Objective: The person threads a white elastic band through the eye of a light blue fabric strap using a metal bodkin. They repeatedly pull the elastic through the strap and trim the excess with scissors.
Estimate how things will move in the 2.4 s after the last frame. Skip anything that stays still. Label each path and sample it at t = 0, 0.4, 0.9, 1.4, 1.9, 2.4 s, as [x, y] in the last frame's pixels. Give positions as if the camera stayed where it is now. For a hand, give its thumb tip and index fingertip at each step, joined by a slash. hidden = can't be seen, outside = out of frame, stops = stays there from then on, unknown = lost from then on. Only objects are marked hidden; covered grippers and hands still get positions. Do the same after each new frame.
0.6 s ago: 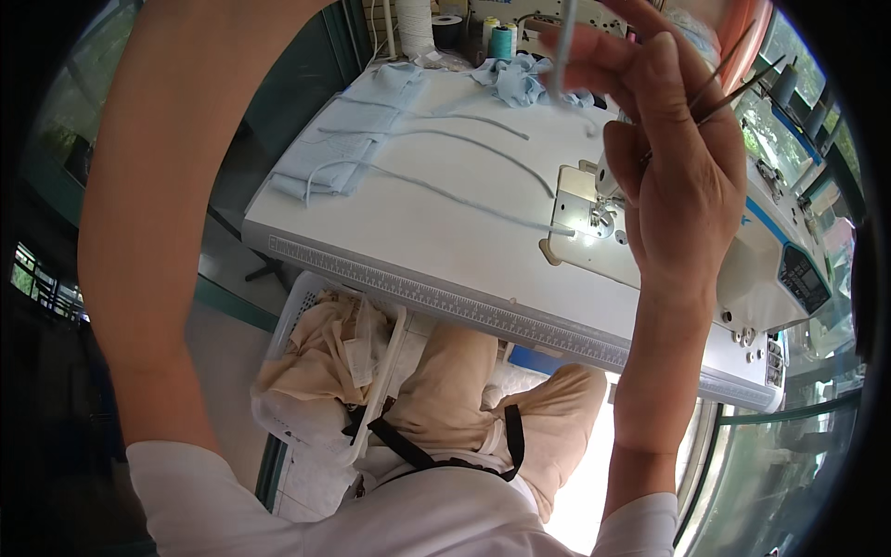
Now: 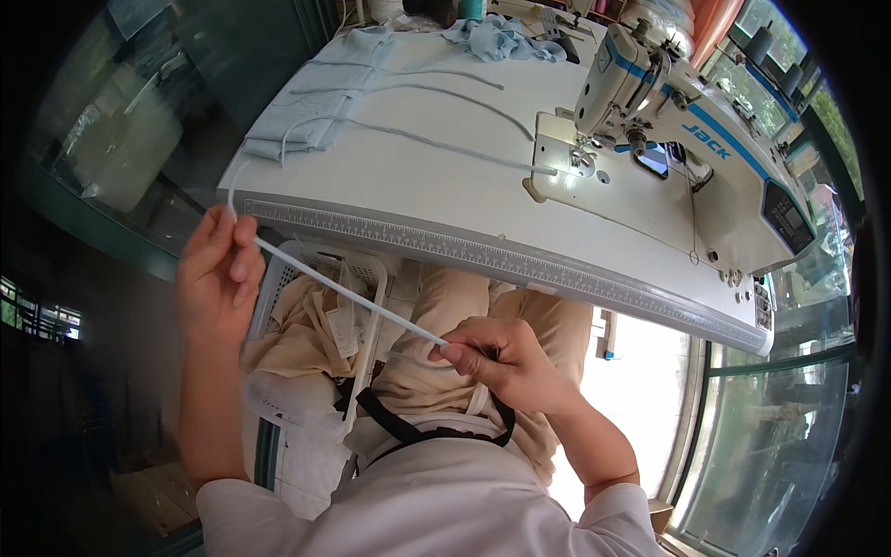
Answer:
light blue fabric strap: [338, 288] [399, 359] [498, 372] [461, 364] [480, 376] [505, 391]
metal tweezers: [483, 352] [518, 385] [542, 378] [576, 363] [538, 371] [544, 406]
left hand: [221, 217]/[230, 223] [294, 321]/[296, 321] [500, 379]/[513, 366] [349, 344]/[355, 348] [510, 381]/[526, 363] [500, 389]/[513, 385]
right hand: [449, 351]/[437, 353] [505, 385]/[498, 376] [521, 381]/[522, 373] [547, 371]/[545, 376] [516, 381]/[523, 384] [550, 410]/[553, 393]

